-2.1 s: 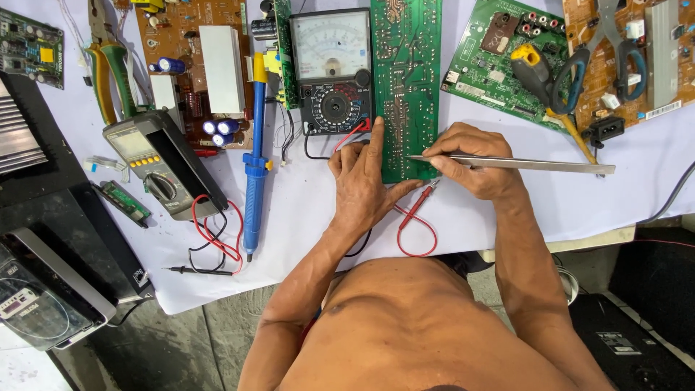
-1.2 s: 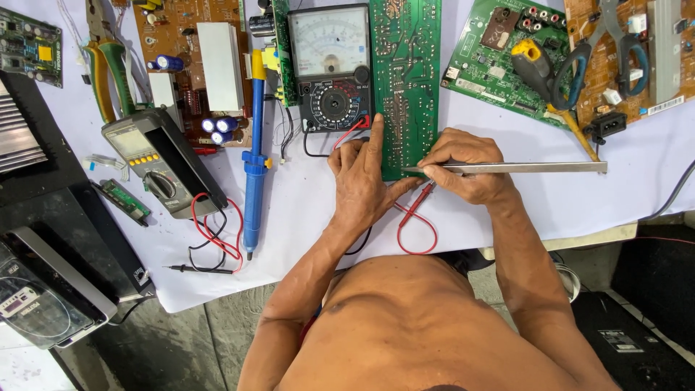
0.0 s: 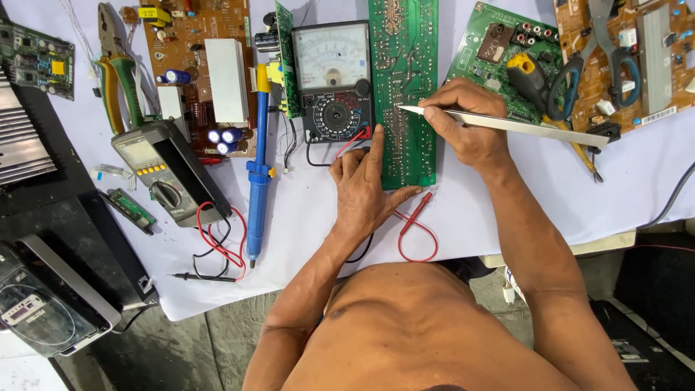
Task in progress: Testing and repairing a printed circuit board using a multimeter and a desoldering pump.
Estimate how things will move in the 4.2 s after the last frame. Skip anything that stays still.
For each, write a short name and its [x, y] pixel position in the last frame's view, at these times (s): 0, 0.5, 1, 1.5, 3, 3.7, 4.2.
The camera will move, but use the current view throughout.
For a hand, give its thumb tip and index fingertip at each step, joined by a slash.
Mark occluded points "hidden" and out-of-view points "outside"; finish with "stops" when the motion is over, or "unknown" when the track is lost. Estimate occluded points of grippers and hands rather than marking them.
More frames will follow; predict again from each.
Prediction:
long metal tweezers: [503, 124] [491, 131] [489, 128] [495, 119] [467, 119] [474, 115] [455, 121]
right hand: [423, 105]/[424, 105] [423, 105]/[422, 100] [423, 99]/[424, 91] [437, 86]/[435, 79] [403, 89]/[403, 79] [407, 86]/[405, 75] [395, 91]/[397, 75]

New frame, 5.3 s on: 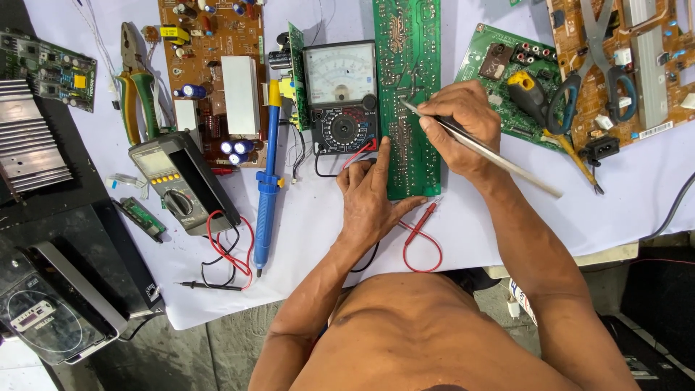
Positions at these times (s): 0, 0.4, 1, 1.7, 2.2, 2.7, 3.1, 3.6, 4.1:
long metal tweezers: [482, 149] [489, 148] [501, 143] [494, 142] [506, 134] [503, 135] [512, 133] [512, 134] [504, 130]
left hand: [425, 201]/[382, 141] [424, 201]/[383, 142] [424, 201]/[382, 141] [425, 201]/[383, 142] [416, 215]/[394, 174] outside/[419, 386] outside/[418, 389] [422, 184]/[382, 146] [420, 180]/[375, 141]
right hand: [418, 115]/[420, 113] [421, 117]/[425, 116] [433, 110]/[434, 113] [428, 111]/[429, 109] [426, 122]/[429, 120] [432, 116]/[431, 111] [440, 111]/[441, 107] [451, 95]/[452, 97] [446, 95]/[448, 89]

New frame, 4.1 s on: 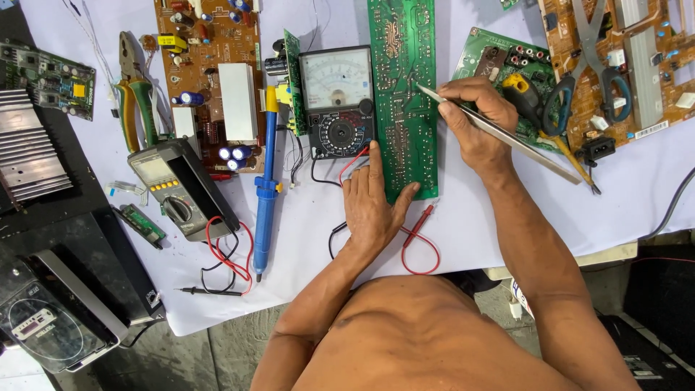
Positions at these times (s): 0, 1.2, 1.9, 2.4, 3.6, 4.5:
long metal tweezers: [498, 134] [492, 99] [483, 105] [477, 106] [483, 100] [486, 96]
left hand: [417, 184]/[371, 146] [418, 159]/[373, 114] [423, 161]/[379, 115] stops
right hand: [440, 100]/[443, 94] [416, 84]/[416, 85] [407, 90]/[411, 87] [404, 94]/[409, 86] [416, 74]/[417, 68] [413, 87]/[414, 81]

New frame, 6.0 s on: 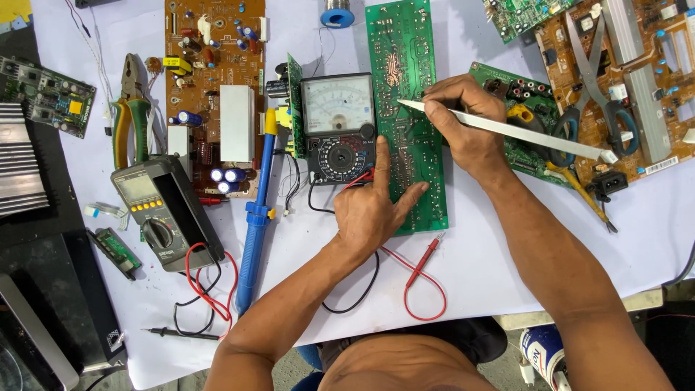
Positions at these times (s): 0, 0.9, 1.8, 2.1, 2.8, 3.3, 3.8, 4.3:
long metal tweezers: [505, 129] [469, 132] [460, 136] [456, 136] [477, 118] [486, 117] [483, 125] [490, 126]
right hand: [425, 100]/[427, 101] [406, 106]/[411, 90] [400, 115]/[404, 97] [394, 117]/[393, 100] [406, 104]/[402, 88] [413, 106]/[410, 91] [409, 114]/[407, 104] [412, 115]/[410, 109]

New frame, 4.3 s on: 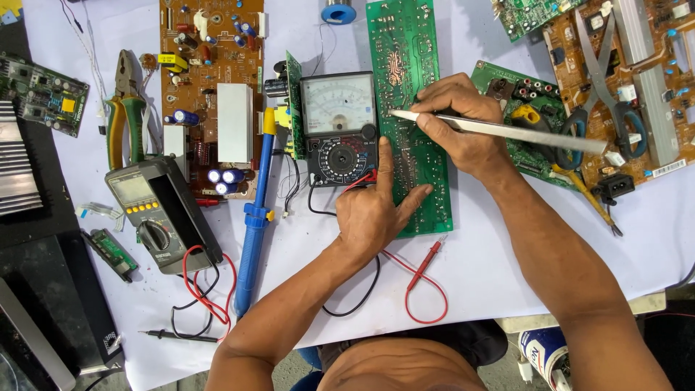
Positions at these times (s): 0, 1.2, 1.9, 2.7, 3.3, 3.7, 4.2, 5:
long metal tweezers: [497, 129] [495, 133] [494, 134] [493, 132] [496, 129] [491, 133] [478, 142] [484, 135]
left hand: [430, 188]/[381, 142] [413, 299]/[499, 246] outside [424, 205]/[422, 193] [423, 206]/[421, 192] [423, 207]/[424, 193] [422, 203]/[405, 168] [432, 213]/[406, 164]

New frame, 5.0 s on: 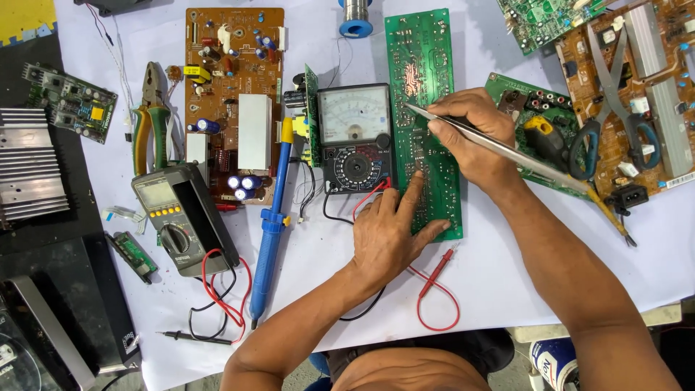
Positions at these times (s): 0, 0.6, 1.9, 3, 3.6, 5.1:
left hand: [445, 221]/[420, 173] [459, 244]/[422, 167] [450, 239]/[424, 172] stops
right hand: [423, 125]/[428, 113] [427, 130]/[429, 125] [429, 128]/[432, 124] [429, 125]/[432, 119] [432, 122]/[433, 116] [438, 118]/[436, 109]

